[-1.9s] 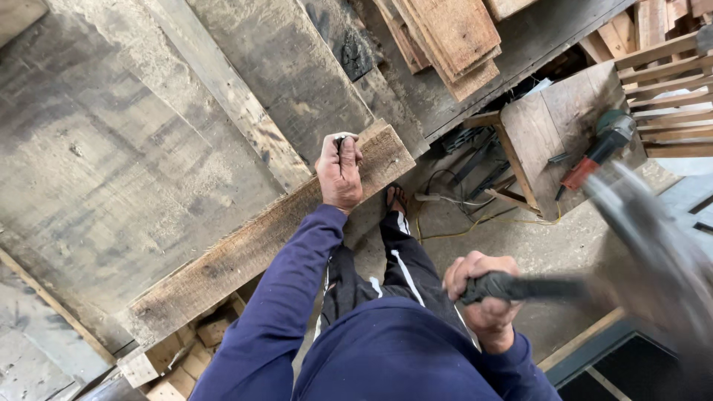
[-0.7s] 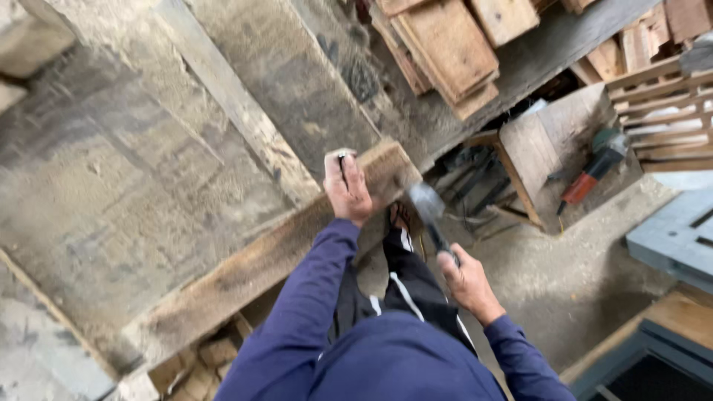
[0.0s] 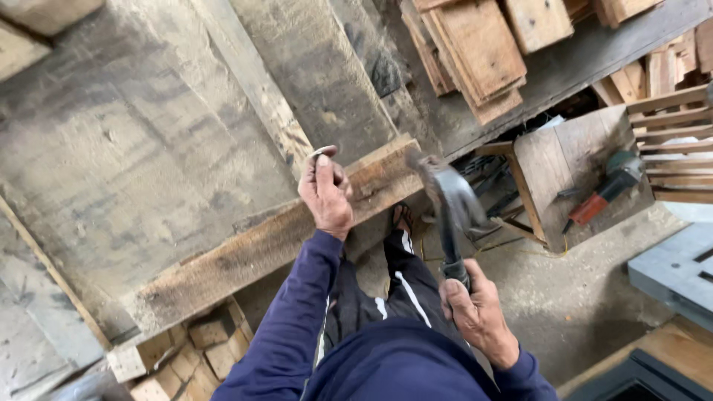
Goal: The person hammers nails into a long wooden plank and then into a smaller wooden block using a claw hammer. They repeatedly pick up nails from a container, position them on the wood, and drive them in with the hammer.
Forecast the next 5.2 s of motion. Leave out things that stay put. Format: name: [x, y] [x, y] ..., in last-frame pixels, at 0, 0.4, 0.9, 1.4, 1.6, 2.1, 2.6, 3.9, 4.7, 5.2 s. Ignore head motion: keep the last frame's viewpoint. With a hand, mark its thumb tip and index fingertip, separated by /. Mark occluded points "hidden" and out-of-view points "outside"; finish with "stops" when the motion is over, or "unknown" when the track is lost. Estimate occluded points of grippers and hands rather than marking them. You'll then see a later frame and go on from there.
claw hammer: [448, 228] [421, 211] [414, 224] [414, 220] [426, 213] [431, 223] [426, 221] [616, 258] [399, 208] [210, 176]
long wooden plank: [278, 237] [270, 235] [272, 235] [277, 234] [280, 236] [286, 241] [282, 246] [267, 249] [279, 243] [286, 225]
handful of dark nails: [321, 160] [307, 164] [306, 171] [311, 171] [322, 192] [340, 191] [335, 192] [307, 194] [314, 199] hidden
left hand: [324, 157]/[334, 151] [314, 163]/[315, 157] [315, 163]/[313, 165] [321, 162]/[320, 167] [313, 174]/[318, 179] [365, 184]/[359, 177] [371, 192]/[369, 184] [311, 189]/[319, 186] [298, 190]/[309, 189] [156, 306]/[144, 321]
right hand: [446, 278]/[443, 277] [433, 265]/[433, 270] [424, 271]/[426, 279] [427, 262]/[427, 274] [433, 258]/[433, 267] [443, 260]/[446, 266] [447, 259]/[454, 264] [463, 275]/[454, 261] [383, 263]/[392, 267] [230, 215]/[225, 186]

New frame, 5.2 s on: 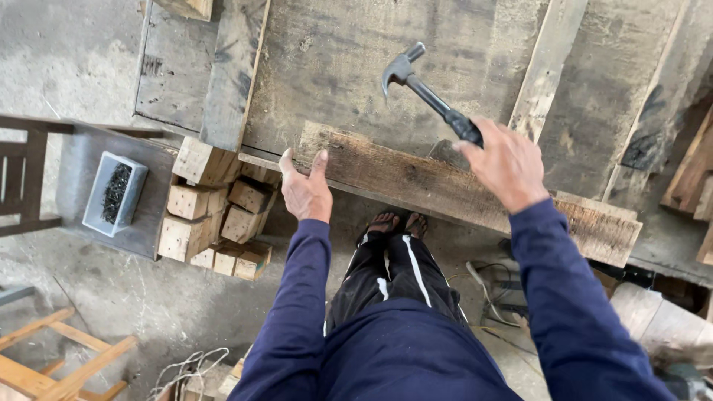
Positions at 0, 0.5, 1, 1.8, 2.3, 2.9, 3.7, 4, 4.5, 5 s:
claw hammer: [435, 102] [418, 91] stops
long wooden plank: [468, 195] [476, 195] [456, 181] [442, 178] [443, 173] [455, 177] [446, 176] [447, 175] [460, 181] [460, 181]
small wooden block: [314, 140] [313, 130] [314, 137] [348, 129] [350, 127] [356, 127] [350, 127] [349, 125] [356, 128] [356, 127]
left hand: [324, 154]/[294, 153] [324, 146]/[293, 140] [301, 148]/[299, 135] [315, 179]/[317, 116] [314, 176]/[323, 119] [311, 171]/[325, 115] [313, 148]/[309, 143] stops
right hand: [458, 149]/[474, 125] [408, 194]/[405, 179] [338, 181]/[356, 137] [354, 186]/[387, 140] [355, 190]/[386, 141] [364, 191]/[385, 154] [363, 188]/[387, 153] [361, 184]/[387, 147] [378, 188]/[378, 168] [382, 186]/[373, 174]

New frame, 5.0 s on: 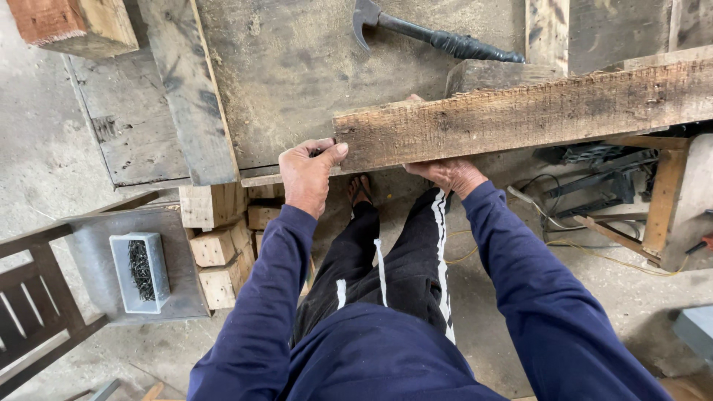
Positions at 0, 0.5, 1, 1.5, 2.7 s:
claw hammer: [427, 36] [427, 36] [427, 36] [427, 36] [441, 1]
long wooden plank: [524, 116] [526, 115] [517, 110] [512, 123] [554, 101]
small wooden block: [371, 108] [371, 107] [372, 100] [384, 107] [402, 87]
handful of dark nails: [316, 151] [316, 149] [318, 139] hidden [394, 113]
left hand: [344, 147]/[336, 141] [342, 146]/[336, 134] [340, 144]/[330, 133] [345, 125]/[332, 113] [384, 92]/[384, 97]
right hand: [417, 160]/[402, 151] [420, 157]/[409, 150] [424, 155]/[408, 152] [431, 162]/[417, 157] [470, 15]/[490, 0]

